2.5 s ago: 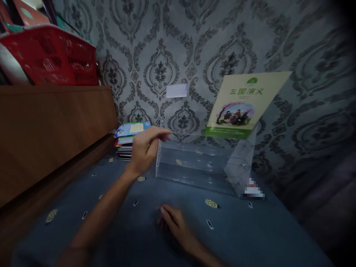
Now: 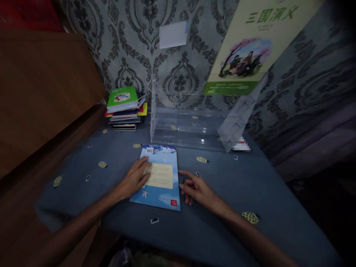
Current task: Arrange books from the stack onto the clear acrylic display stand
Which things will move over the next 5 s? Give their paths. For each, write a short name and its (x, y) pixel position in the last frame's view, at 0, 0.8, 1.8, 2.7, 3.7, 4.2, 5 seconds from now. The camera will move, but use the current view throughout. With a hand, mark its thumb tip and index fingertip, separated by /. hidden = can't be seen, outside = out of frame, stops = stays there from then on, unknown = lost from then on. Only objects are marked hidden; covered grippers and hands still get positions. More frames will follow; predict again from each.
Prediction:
left hand: (148, 173)/(151, 164) (162, 157)/(165, 150) (172, 165)/(179, 161) (167, 209)/(178, 206) (170, 208)/(179, 202) (173, 208)/(179, 203) (171, 200)/(178, 197)
right hand: (176, 184)/(174, 171) (180, 157)/(175, 148) (179, 155)/(174, 147) (174, 167)/(170, 159) (175, 167)/(169, 159) (173, 170)/(167, 163) (173, 171)/(168, 163)

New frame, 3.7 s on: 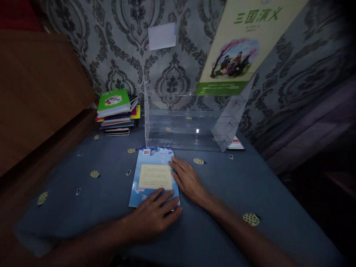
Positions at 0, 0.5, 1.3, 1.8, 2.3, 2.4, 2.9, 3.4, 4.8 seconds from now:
left hand: (170, 216)/(179, 209) (173, 217)/(180, 210) (171, 208)/(178, 203) (171, 208)/(178, 203) (171, 209)/(177, 203) (172, 209)/(178, 203) (171, 209)/(177, 203) (172, 208)/(178, 202) (156, 175)/(159, 161)
right hand: (173, 171)/(166, 163) (170, 175)/(164, 167) (171, 176)/(165, 168) (171, 176)/(165, 167) (171, 176)/(164, 166) (171, 176)/(164, 166) (171, 176)/(164, 167) (168, 177)/(160, 170) (161, 160)/(156, 152)

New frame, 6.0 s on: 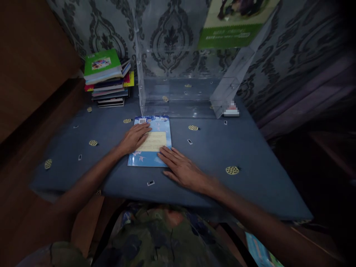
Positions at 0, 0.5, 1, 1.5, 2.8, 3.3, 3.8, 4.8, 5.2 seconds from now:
blue fairy tale book: (151, 141) (152, 146) (156, 165) (159, 173) (170, 116) (170, 136) (158, 142) stops
left hand: (147, 135)/(152, 129) (148, 140)/(151, 132) (151, 157)/(155, 147) (153, 164)/(159, 153) (139, 100)/(147, 122) (146, 106)/(153, 111) (146, 129)/(141, 123) (165, 130)/(167, 122) (170, 128)/(175, 121)
right hand: (163, 172)/(155, 154) (165, 181)/(156, 161) (174, 200)/(160, 187) (173, 206)/(163, 199) (192, 119)/(179, 117) (189, 115)/(177, 121) (172, 130)/(169, 119) (172, 136)/(169, 123) (174, 135)/(169, 124)

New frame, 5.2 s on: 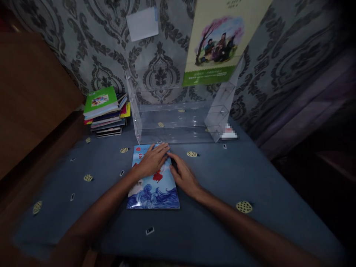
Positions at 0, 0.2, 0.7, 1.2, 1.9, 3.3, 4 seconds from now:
blue fairy tale book: (153, 175) (153, 175) (153, 175) (153, 175) (153, 175) (155, 178) (137, 189)
left hand: (166, 157)/(172, 149) (166, 157)/(171, 150) (166, 157)/(171, 150) (165, 156)/(170, 151) (146, 149)/(152, 152) (149, 158)/(153, 155) (137, 162)/(144, 159)
right hand: (171, 166)/(165, 154) (172, 165)/(165, 157) (183, 198)/(170, 189) (183, 217)/(166, 210) (124, 248)/(114, 217) (162, 155)/(158, 149) (163, 174)/(158, 169)

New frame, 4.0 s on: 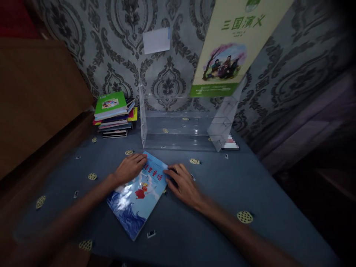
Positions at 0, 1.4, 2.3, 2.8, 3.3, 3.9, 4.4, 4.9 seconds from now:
blue fairy tale book: (139, 191) (139, 188) (139, 189) (140, 194) (139, 198) (150, 187) (153, 181) (153, 179)
left hand: (141, 164)/(148, 162) (167, 183)/(175, 178) (135, 180)/(141, 172) (136, 166)/(135, 167) (135, 162)/(132, 167) (137, 163)/(136, 163) (136, 164)/(137, 152) (138, 163)/(137, 152)
right hand: (166, 178)/(161, 172) (178, 174)/(170, 170) (173, 187)/(167, 181) (168, 195)/(163, 187) (165, 195)/(162, 181) (170, 176)/(167, 165) (158, 172)/(153, 163) (162, 161)/(161, 153)

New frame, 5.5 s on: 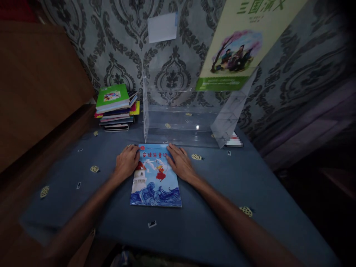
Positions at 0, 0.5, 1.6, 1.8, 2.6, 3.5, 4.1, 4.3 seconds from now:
left hand: (138, 152)/(140, 150) (140, 152)/(144, 147) (161, 163)/(165, 155) (172, 180)/(176, 168) (168, 206)/(183, 203) (166, 212)/(179, 207) (142, 208)/(160, 205) (137, 209)/(152, 203)
right hand: (167, 156)/(164, 147) (167, 158)/(165, 148) (173, 153)/(167, 147) (173, 153)/(167, 146) (170, 156)/(166, 149) (173, 189)/(167, 174) (167, 206)/(169, 175) (167, 207)/(168, 175)

